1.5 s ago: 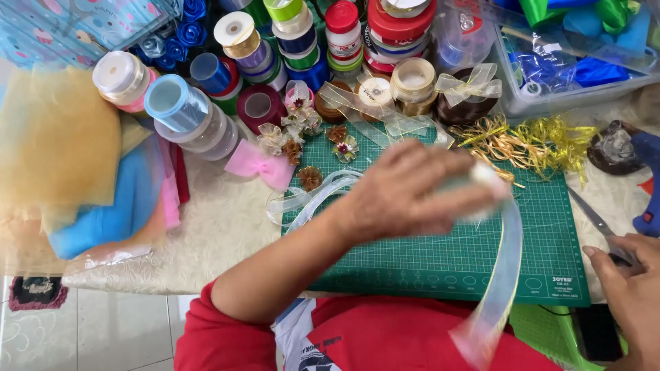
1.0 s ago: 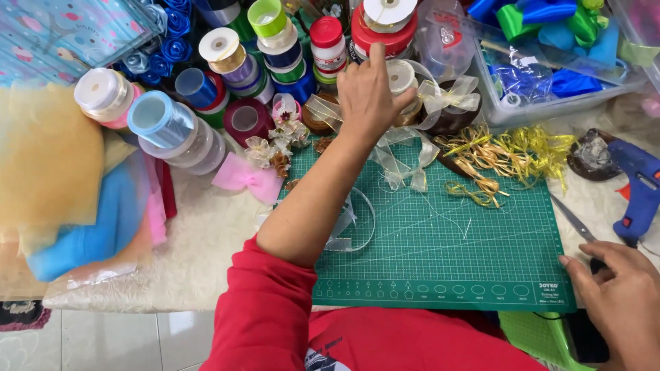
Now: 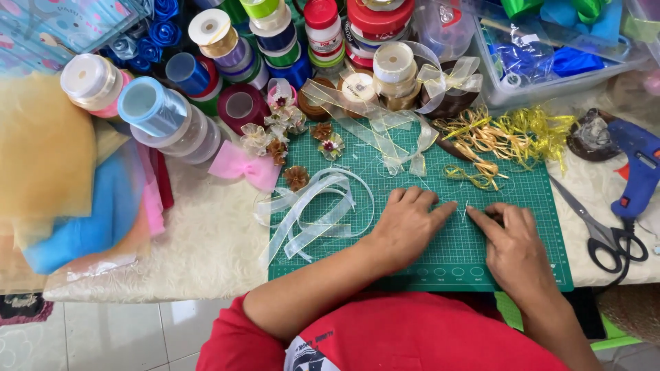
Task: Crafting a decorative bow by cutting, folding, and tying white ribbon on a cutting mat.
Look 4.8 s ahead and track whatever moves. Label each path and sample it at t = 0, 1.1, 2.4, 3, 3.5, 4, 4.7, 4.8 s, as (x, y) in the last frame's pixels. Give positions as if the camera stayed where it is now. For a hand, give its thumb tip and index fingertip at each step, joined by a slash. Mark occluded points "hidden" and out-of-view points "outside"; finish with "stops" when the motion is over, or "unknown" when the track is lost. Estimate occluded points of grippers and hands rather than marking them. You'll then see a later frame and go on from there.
sewing needle with white thread: (466, 209) (463, 237) (379, 240) (367, 200) (396, 120) (389, 116) (405, 119) (406, 120)
left hand: (438, 219)/(455, 202) (458, 225)/(453, 229) (378, 242)/(376, 243) (365, 200)/(367, 203) (390, 116)/(396, 120) (387, 108)/(400, 110) (399, 121)/(402, 119) (401, 124)/(402, 123)
right hand: (491, 227)/(470, 209) (472, 243)/(469, 240) unknown

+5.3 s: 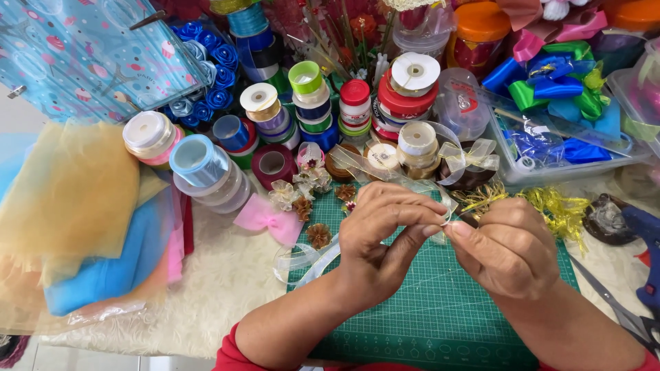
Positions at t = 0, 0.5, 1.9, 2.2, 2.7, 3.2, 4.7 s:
sewing needle with white thread: (445, 224) (447, 240) (432, 204) (424, 192) (430, 192) (418, 194) (420, 192)
left hand: (436, 223)/(441, 223) (425, 235)/(445, 236) (426, 204)/(426, 204) (416, 190)/(415, 190) (431, 203)/(430, 188) (420, 198)/(419, 187) (412, 187)/(413, 186)
right hand: (447, 228)/(460, 227) (451, 243)/(460, 236) (439, 196)/(434, 199) (428, 191)/(422, 193) (424, 189)/(416, 193) (416, 193)/(407, 194) (425, 193)/(426, 189)

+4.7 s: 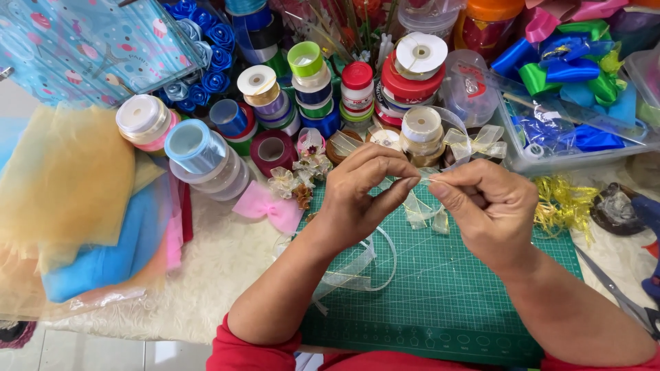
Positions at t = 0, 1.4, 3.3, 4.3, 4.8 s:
black-handled scissors: (624, 299) (624, 299) (619, 319) (470, 291) (467, 291)
sewing needle with white thread: (425, 179) (397, 174) (424, 204) (434, 223) (436, 221)
left hand: (416, 174)/(418, 173) (402, 156)/(411, 151) (419, 208)/(424, 205) (431, 226)/(431, 229) (432, 225)/(436, 224)
right hand: (429, 181)/(431, 177) (405, 181)/(407, 187) (605, 358)/(630, 333) (476, 325)/(478, 314) (465, 315)/(473, 316)

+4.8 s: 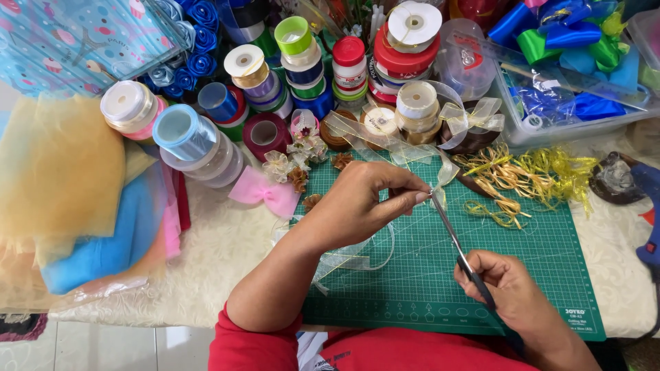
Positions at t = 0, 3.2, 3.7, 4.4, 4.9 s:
black-handled scissors: (464, 263) (419, 249) stops
sheer white gold-edged ribbon strip: hidden (342, 251) (349, 199) (328, 169) (328, 170)
left hand: (426, 196)/(431, 196) (353, 223)/(350, 197) (350, 168)/(341, 165) (319, 120)/(317, 115) (314, 100)/(303, 97)

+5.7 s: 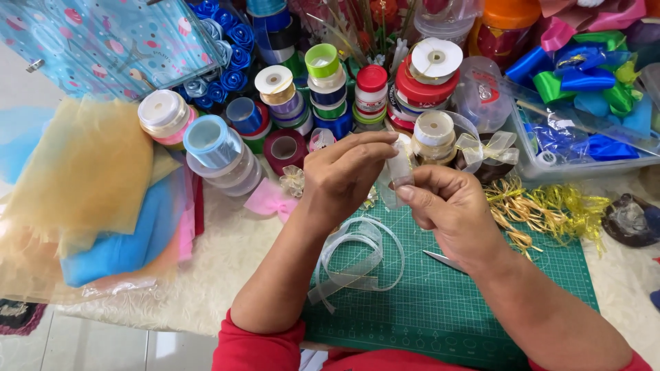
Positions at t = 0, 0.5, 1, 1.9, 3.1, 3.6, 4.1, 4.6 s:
sheer white gold-edged ribbon strip: (398, 170) (406, 170) (417, 155) (419, 160) stops
left hand: (388, 149)/(403, 152) (394, 155)/(407, 159) (414, 172)/(395, 120) (412, 173)/(400, 122) (413, 166)/(398, 120) (409, 159)/(396, 114) (405, 160)/(394, 116) (416, 166)/(395, 111)
right hand: (401, 191)/(395, 184) (409, 183)/(400, 191) (411, 167)/(405, 171) (423, 161)/(424, 169) (423, 158)/(420, 157) (436, 163)/(435, 160) (421, 159)/(424, 158) (421, 155)/(422, 158)

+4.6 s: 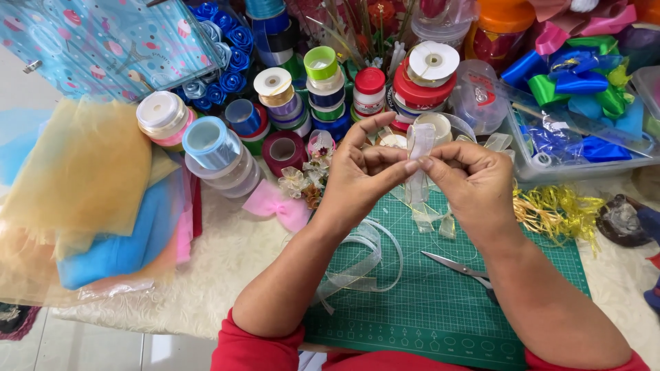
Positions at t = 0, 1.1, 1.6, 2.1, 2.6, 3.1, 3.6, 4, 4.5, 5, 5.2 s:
sheer white gold-edged ribbon strip: (419, 163) (418, 158) (372, 137) (360, 148) (391, 145) (296, 106) (331, 140) (359, 150) (303, 116) (333, 122) (337, 122)
sheer white gold-edged ribbon strip: (348, 276) (348, 276) (348, 276) (386, 209) (415, 161) (363, 141) (384, 170) (395, 117) (356, 151) (391, 157) (405, 150)
left hand: (415, 167)/(394, 113) (420, 171)/(416, 161) (367, 145)/(373, 145) (363, 156)/(363, 168) (393, 147)/(395, 151) (296, 114)/(303, 120) (335, 146)/(339, 152) (363, 157)/(361, 161) (305, 117)/(310, 124) (335, 127)/(339, 130) (337, 125)/(344, 128)
right hand: (420, 157)/(421, 160) (416, 159)/(421, 156) (390, 200)/(386, 195) (387, 203)/(388, 206) (419, 163)/(418, 160) (399, 175)/(387, 166) (399, 181)/(390, 186) (471, 145)/(461, 143) (362, 223)/(344, 220) (441, 157)/(430, 155) (464, 144)/(452, 141)

